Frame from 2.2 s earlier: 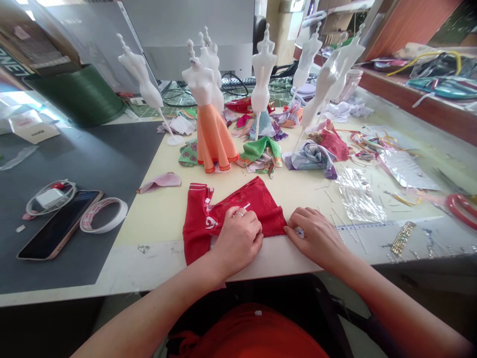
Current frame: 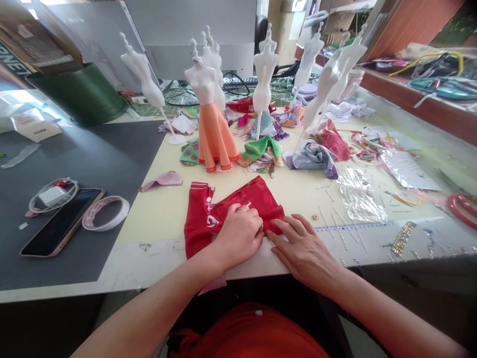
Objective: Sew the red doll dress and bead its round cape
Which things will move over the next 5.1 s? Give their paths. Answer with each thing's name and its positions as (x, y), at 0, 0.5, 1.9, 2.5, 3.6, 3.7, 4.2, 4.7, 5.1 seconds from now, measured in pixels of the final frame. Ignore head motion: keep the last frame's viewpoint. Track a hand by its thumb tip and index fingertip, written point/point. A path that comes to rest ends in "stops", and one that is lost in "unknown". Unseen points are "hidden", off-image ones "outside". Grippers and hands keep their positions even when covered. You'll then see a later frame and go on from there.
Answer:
red doll dress: (237, 210) (233, 218) stops
left hand: (263, 230)/(260, 235) (229, 234)/(231, 237) (211, 238)/(220, 240) (215, 238)/(213, 247) (221, 235)/(220, 241) (221, 235)/(220, 241) (220, 233)/(220, 241) (218, 235)/(217, 241) (218, 236)/(217, 243)

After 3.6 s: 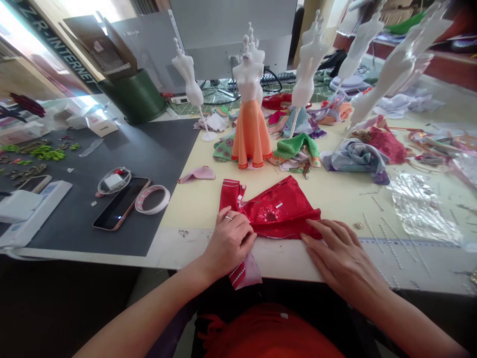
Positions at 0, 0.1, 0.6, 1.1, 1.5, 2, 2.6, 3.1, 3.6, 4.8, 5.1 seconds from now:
left hand: (254, 231)/(252, 237) (254, 231)/(252, 237) (253, 229)/(252, 236) (250, 231)/(250, 237) (250, 231)/(249, 239) (250, 230)/(249, 237) (250, 232)/(249, 237) (245, 232)/(249, 230) (257, 246)/(262, 235) (279, 272)/(279, 245) (279, 271)/(280, 243)
right hand: (311, 246)/(302, 237) (312, 246)/(302, 237) (312, 246)/(302, 237) (310, 244)/(302, 237) (316, 248)/(304, 236) (267, 257)/(262, 238) (261, 253)/(261, 232) (263, 249)/(261, 232) (264, 248)/(260, 233) (284, 255)/(277, 235) (282, 249)/(276, 237)

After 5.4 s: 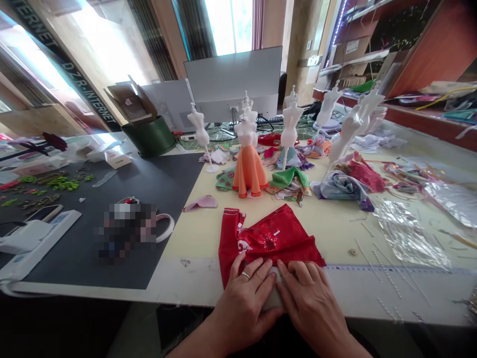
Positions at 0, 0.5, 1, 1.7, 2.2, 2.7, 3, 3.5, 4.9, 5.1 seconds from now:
red doll dress: (265, 244) (259, 248) (254, 248) (258, 251) (258, 253) (279, 311) (286, 296) (328, 260) (281, 246) (281, 246)
left hand: (282, 308)/(281, 276) (219, 259)/(219, 263) (219, 257)/(221, 262) (224, 229)/(221, 220) (220, 234)/(221, 234) (208, 263)/(196, 226) (211, 276)/(207, 265) (229, 274)/(227, 275) (234, 252)/(238, 250) (235, 243)/(236, 244)
right hand: (284, 280)/(277, 265) (287, 287)/(281, 273) (289, 269)/(284, 249) (291, 225)/(286, 217) (296, 224)/(291, 227) (351, 259)/(345, 241) (368, 260)/(367, 255) unknown

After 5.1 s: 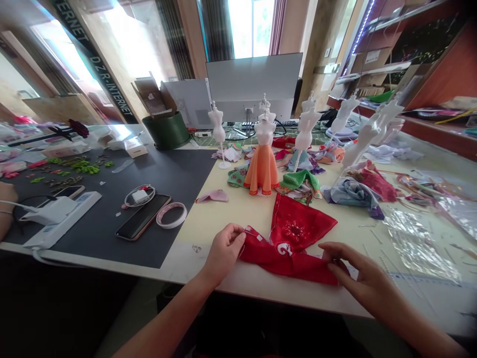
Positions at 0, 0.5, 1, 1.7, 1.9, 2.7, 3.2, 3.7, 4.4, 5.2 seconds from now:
red doll dress: (291, 241) (292, 238) (291, 247) (293, 245) (293, 246) (295, 247) (295, 246) (293, 249) stops
left hand: (247, 233)/(247, 235) (246, 220)/(243, 218) (242, 236)/(244, 226) (282, 260)/(280, 262) (281, 259)/(278, 263) (280, 270)/(283, 257) (282, 276)/(286, 264) (240, 248)/(235, 250) (234, 253)/(236, 234) (235, 264)/(241, 264)
right hand: (330, 262)/(320, 247) (333, 256)/(324, 241) (330, 285)/(311, 266) (297, 265)/(297, 276) (302, 268)/(300, 278) (306, 280)/(294, 269) (313, 283)/(302, 276) (309, 288)/(296, 281) (308, 293)/(298, 284) (314, 296)/(300, 298)

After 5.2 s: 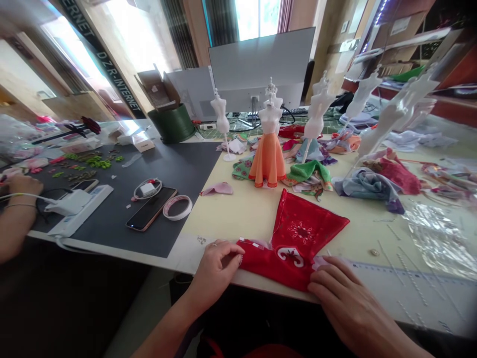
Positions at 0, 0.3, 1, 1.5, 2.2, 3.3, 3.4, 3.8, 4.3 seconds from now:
red doll dress: (297, 245) (297, 245) (296, 246) (278, 243) (282, 233) stops
left hand: (238, 256)/(244, 257) (236, 261)/(245, 257) (238, 254)/(241, 253) (231, 222)/(241, 203) (239, 201)/(243, 188) (245, 203)/(246, 181) (245, 202)/(246, 179) (247, 204)/(245, 179) (247, 207)/(244, 178)
right hand: (320, 292)/(304, 292) (325, 290)/(307, 292) (321, 291)/(306, 291) (274, 227)/(271, 232) (246, 205)/(244, 193) (256, 191)/(256, 189) (253, 192)/(254, 192) (252, 196)/(256, 185) (251, 197)/(253, 191)

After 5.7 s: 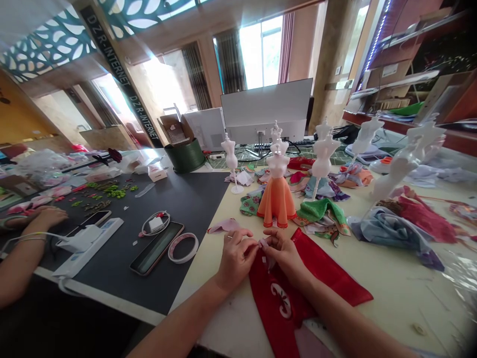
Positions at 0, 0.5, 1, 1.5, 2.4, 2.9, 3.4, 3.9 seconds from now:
left hand: (255, 244)/(258, 245) (258, 245)/(261, 248) (256, 243)/(259, 248) (255, 241)/(256, 247) (257, 245)/(260, 249) (256, 244)/(260, 237) (262, 251)/(264, 242) (261, 247)/(258, 251)

